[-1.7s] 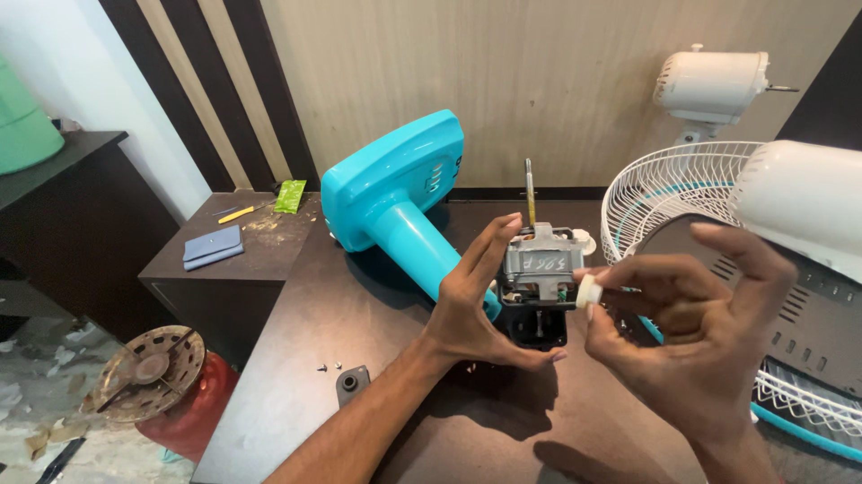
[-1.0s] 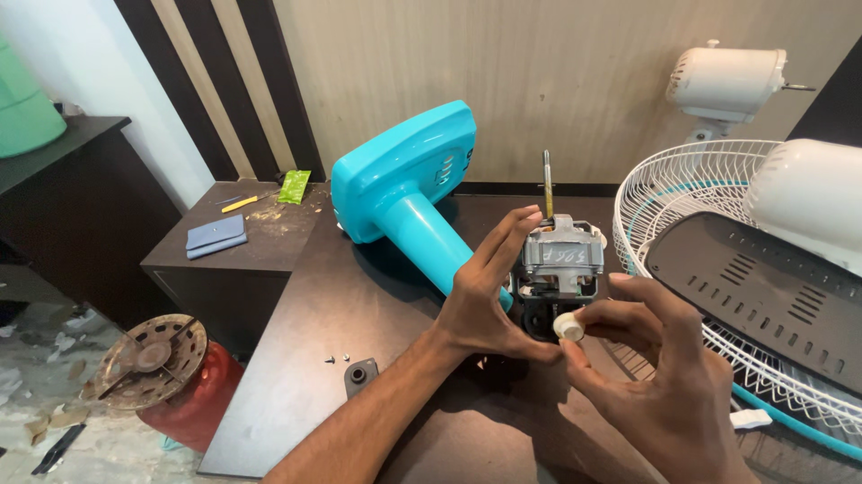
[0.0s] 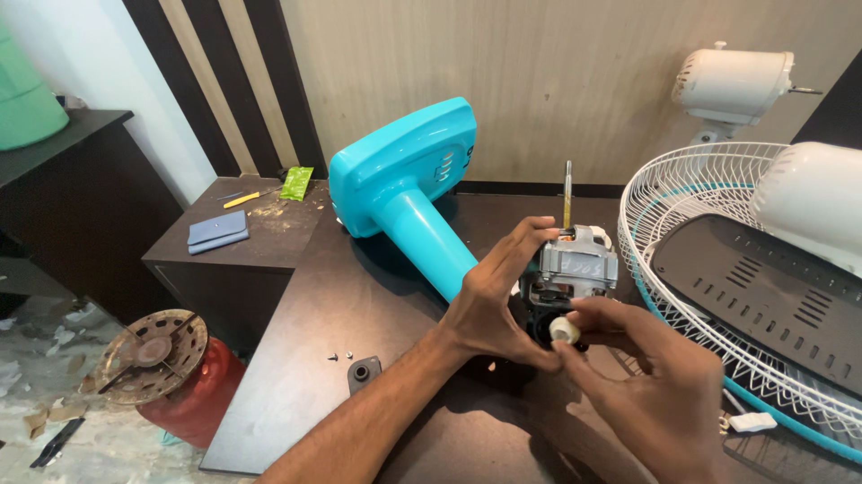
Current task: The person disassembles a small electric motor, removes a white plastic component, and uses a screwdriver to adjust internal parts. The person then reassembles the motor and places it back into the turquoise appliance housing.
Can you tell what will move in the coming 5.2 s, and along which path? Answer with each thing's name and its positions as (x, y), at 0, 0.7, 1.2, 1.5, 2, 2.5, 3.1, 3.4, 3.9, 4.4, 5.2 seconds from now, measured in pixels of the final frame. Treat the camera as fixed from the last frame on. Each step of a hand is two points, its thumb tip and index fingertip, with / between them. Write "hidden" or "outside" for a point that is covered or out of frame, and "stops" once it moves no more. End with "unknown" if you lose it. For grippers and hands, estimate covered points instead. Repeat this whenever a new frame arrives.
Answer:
white plastic gear: (564, 329) (557, 334) (548, 337) (549, 338) (548, 336) (547, 334) (546, 336) (546, 336) (543, 330) (544, 332) (541, 324)
right hand: (568, 345)/(584, 302) (568, 359)/(569, 336) (574, 354)/(575, 319) (558, 340)/(574, 336) (567, 347)/(573, 333) (567, 351)/(561, 322) (570, 358)/(569, 328) (547, 340)/(565, 331) (540, 333)/(557, 333) (568, 351)/(562, 326) (544, 329)/(563, 324)

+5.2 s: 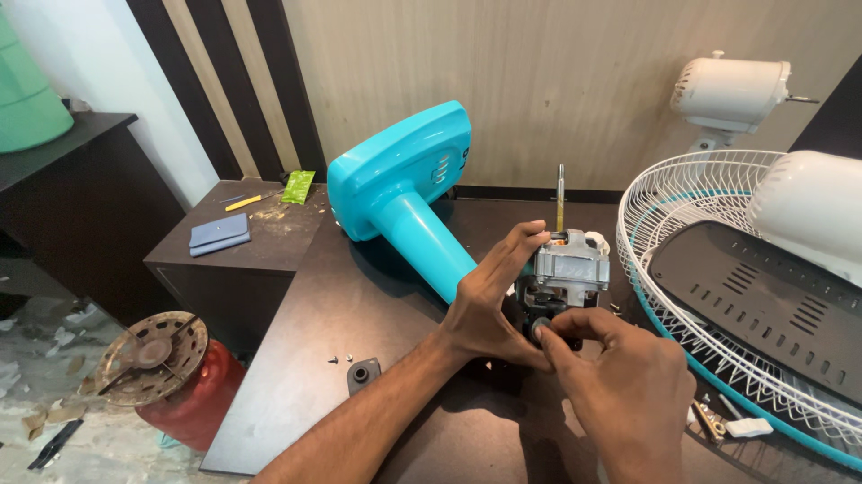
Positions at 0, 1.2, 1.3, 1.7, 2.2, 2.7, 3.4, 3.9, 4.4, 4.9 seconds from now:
white plastic pin shaft: hidden (679, 389) (677, 383) (672, 371) (641, 351) (601, 335) (578, 336) (623, 344) (611, 466) hidden
right hand: (543, 334)/(561, 329) (698, 416)/(698, 392) (680, 411)/(695, 393) (670, 398)/(692, 378) (649, 374)/(653, 352) (611, 356)/(619, 321) (580, 353)/(593, 331) (617, 346)/(629, 329) (638, 369)/(641, 369) outside

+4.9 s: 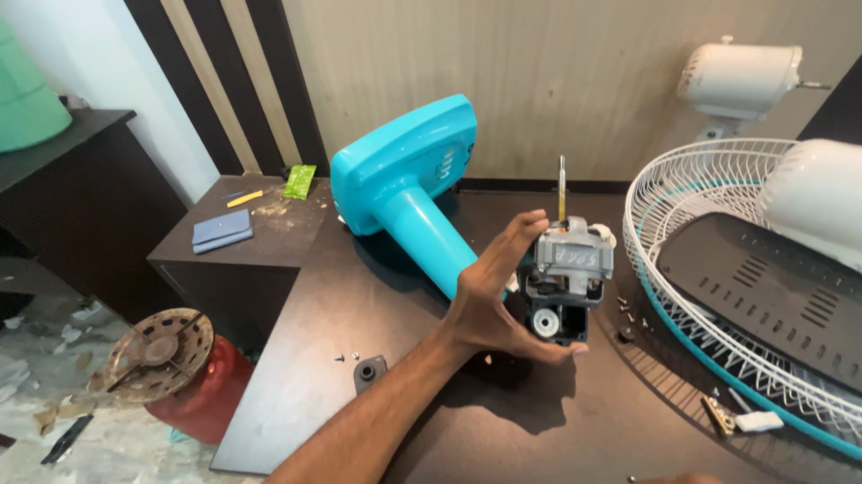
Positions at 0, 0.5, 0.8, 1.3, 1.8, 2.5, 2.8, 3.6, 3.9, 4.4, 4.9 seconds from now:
white plastic pin shaft: hidden hidden hidden (617, 427) (608, 350) (634, 350) (640, 353) (576, 334) (564, 326) (551, 320) (550, 324)
right hand: outside/(610, 483) outside/(602, 483) outside/(602, 476) (607, 444)/(615, 378) (593, 376)/(605, 313) (641, 355)/(625, 324) (659, 362)/(629, 328) (600, 345)/(608, 323) (583, 345)/(588, 320) (570, 348)/(556, 318) (572, 351)/(564, 322)

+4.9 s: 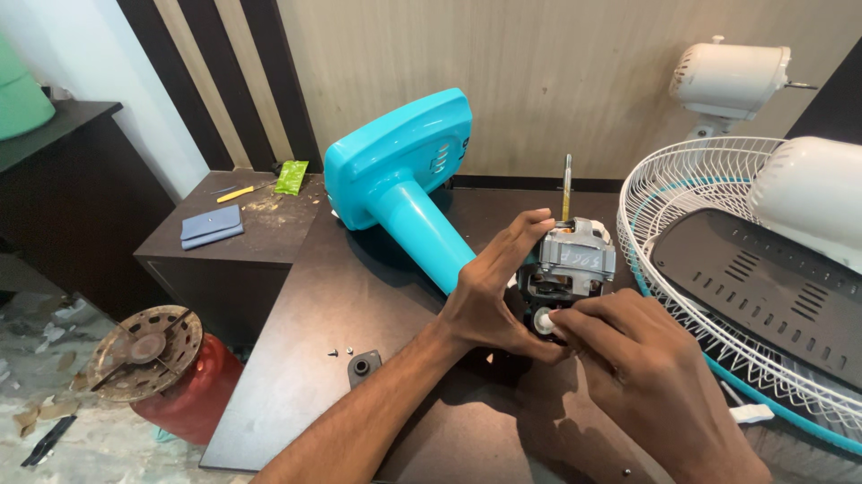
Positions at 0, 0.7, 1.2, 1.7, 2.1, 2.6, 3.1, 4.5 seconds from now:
small electric fan motor with black gearbox: (568, 276) (570, 273) (571, 275) (580, 302) (578, 307) stops
white plastic gear: (544, 321) (545, 319) (545, 322) (554, 340) (554, 341) (563, 341) stops
white plastic pin shaft: (548, 320) (550, 319) (548, 322) (561, 343) (562, 344) (575, 344) stops
left hand: (569, 342)/(547, 221) (568, 342)/(547, 220) (567, 338)/(548, 221) (570, 375)/(592, 253) (558, 373)/(593, 250) (552, 380)/(606, 246) (514, 354)/(553, 270) (523, 344)/(527, 318)
right hand: (571, 347)/(562, 317) (555, 330)/(565, 315) (565, 340)/(557, 314) (567, 358)/(574, 339) (566, 355)/(580, 344) (549, 390)/(574, 279) (562, 385)/(582, 285) (581, 370)/(596, 320)

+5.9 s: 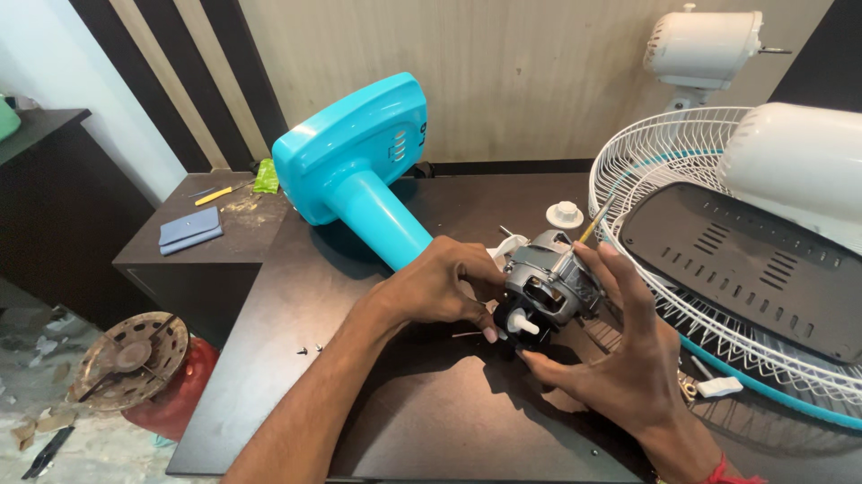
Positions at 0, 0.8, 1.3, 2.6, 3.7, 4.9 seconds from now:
small electric fan motor with black gearbox: (547, 288) (550, 291) (550, 291) (539, 294) (527, 281) (539, 288)
white plastic gear: (516, 320) (518, 322) (518, 320) (509, 312) (479, 276) (489, 281)
white plastic pin shaft: (527, 325) (528, 326) (528, 325) (518, 316) (482, 278) (492, 282)
left hand: (494, 330)/(511, 290) (492, 333)/(514, 293) (503, 352)/(517, 291) (490, 367)/(529, 243) (530, 324)/(490, 228) (536, 341)/(506, 240)
right hand: (527, 353)/(607, 246) (526, 356)/(620, 248) (524, 352)/(621, 246) (512, 352)/(624, 243) (652, 280)/(635, 242) (623, 279)/(619, 262)

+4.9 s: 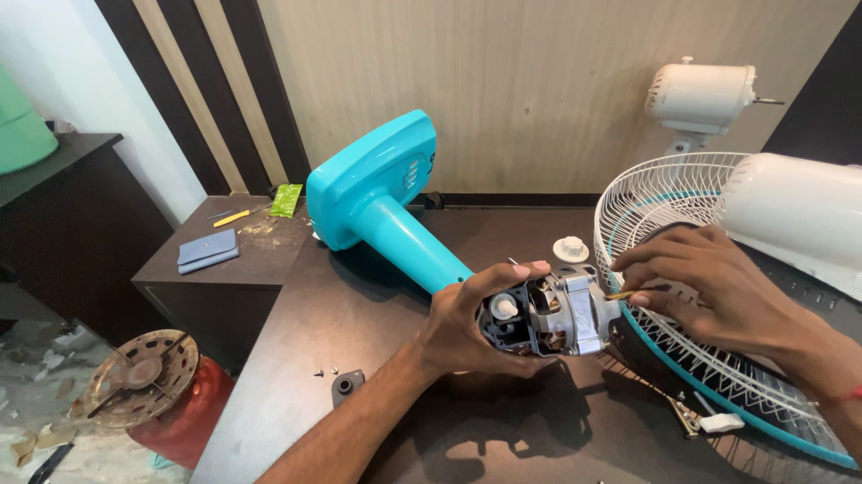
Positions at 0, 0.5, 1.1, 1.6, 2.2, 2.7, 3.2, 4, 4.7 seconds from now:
small electric fan motor with black gearbox: (550, 315) (553, 316) (540, 314) (534, 314) (536, 313) (532, 313) (538, 314) (540, 312) (523, 313)
white plastic pin shaft: (506, 308) (512, 312) (509, 308) (507, 305) (550, 277) (554, 289) (577, 301) (568, 315) (547, 271)
left hand: (547, 365)/(522, 269) (547, 371)/(525, 276) (541, 356)/(517, 265) (540, 362)/(519, 262) (533, 363)/(517, 262) (541, 362)/(517, 257) stops
right hand: (628, 308)/(624, 292) (622, 286)/(618, 294) (530, 331)/(532, 301) (521, 320)/(525, 303) (563, 277)/(553, 253) (552, 329)/(522, 310) (531, 300)/(528, 269) (568, 282)/(555, 261) (508, 315)/(529, 306)

